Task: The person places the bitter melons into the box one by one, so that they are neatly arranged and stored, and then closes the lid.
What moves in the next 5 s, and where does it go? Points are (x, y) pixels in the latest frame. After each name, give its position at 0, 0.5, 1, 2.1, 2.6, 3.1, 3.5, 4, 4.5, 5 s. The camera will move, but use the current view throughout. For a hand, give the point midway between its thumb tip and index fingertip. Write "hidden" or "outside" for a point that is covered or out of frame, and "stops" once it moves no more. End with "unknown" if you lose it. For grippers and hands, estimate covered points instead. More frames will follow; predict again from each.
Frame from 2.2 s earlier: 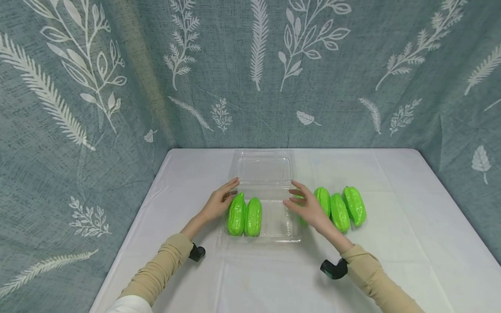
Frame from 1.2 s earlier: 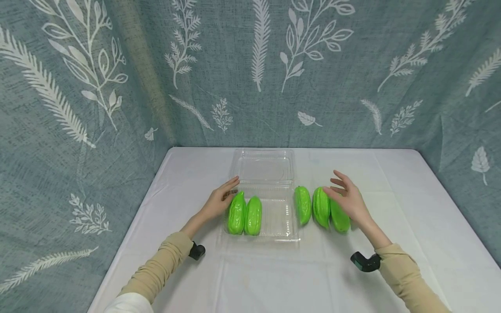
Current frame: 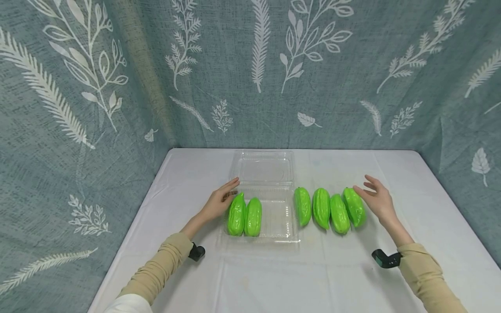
large green bitter melon: (355, 207) (355, 207) (354, 207) (354, 207) (354, 208) (356, 203) (358, 200) (361, 190) (364, 183) (353, 184)
right hand: (348, 180) (343, 188) (340, 193) stops

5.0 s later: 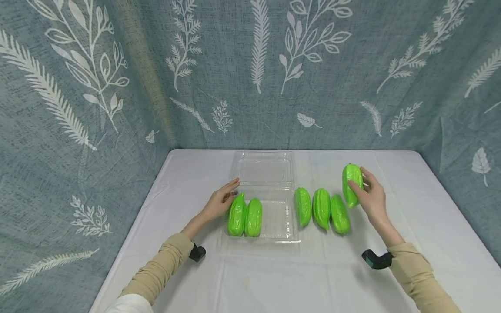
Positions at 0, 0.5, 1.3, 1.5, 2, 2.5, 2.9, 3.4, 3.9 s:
large green bitter melon: (352, 184) (337, 187) (319, 191) (313, 191) (302, 194) (293, 200) (284, 204) (278, 208) (273, 212)
right hand: (344, 172) (329, 175) (310, 178) (304, 179) (292, 181) (284, 187) (275, 190) (269, 194) (264, 198)

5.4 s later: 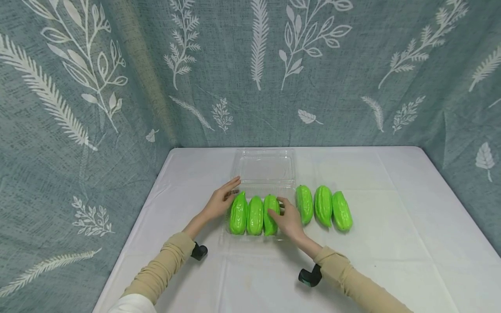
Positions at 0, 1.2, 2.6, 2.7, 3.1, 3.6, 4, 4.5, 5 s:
right hand: (263, 202) (262, 199) (287, 178) (291, 176) (305, 175) (324, 175) unknown

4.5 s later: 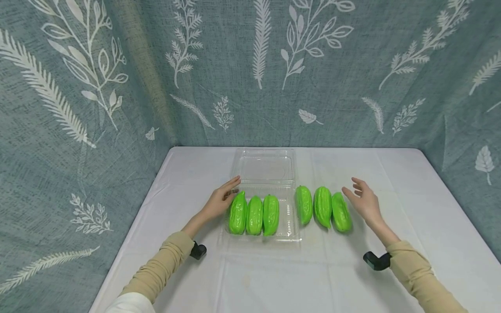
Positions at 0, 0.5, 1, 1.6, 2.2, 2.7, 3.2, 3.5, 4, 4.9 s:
green bitter melon: (341, 212) (341, 212) (341, 212) (341, 213) (342, 214) (342, 214) (346, 207) (348, 203) (355, 197) (337, 194)
right hand: (336, 182) (327, 193) (325, 196) (325, 197) (324, 196) (327, 197) (332, 191) (336, 187) (343, 181) (329, 178)

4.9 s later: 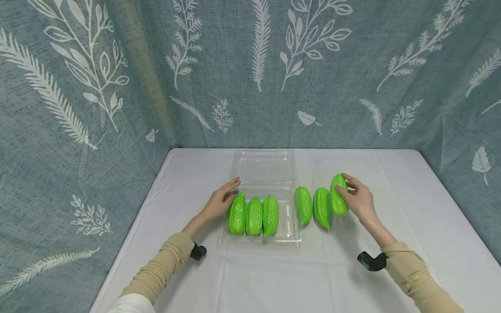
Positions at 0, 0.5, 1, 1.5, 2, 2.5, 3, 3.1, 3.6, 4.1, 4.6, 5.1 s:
green bitter melon: (340, 195) (330, 193) (319, 193) (310, 192) (302, 194) (297, 196) (291, 201) (289, 202) (288, 204) (286, 207) stops
pointed green bitter melon: (322, 209) (322, 209) (322, 209) (322, 209) (322, 209) (326, 199) (334, 208) (334, 208) (327, 207) (331, 209) stops
right hand: (329, 179) (319, 177) (308, 177) (300, 176) (292, 178) (286, 180) (279, 185) (278, 186) (275, 188) (272, 192) (269, 194) (269, 196)

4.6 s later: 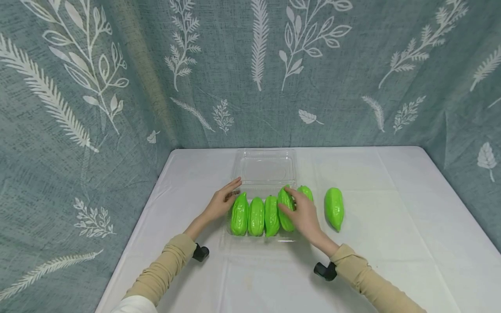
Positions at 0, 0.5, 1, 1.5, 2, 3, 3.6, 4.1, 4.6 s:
right hand: (271, 194) (271, 197) (274, 195) (274, 195) (273, 197) (289, 192) (314, 188) (324, 189) (321, 196)

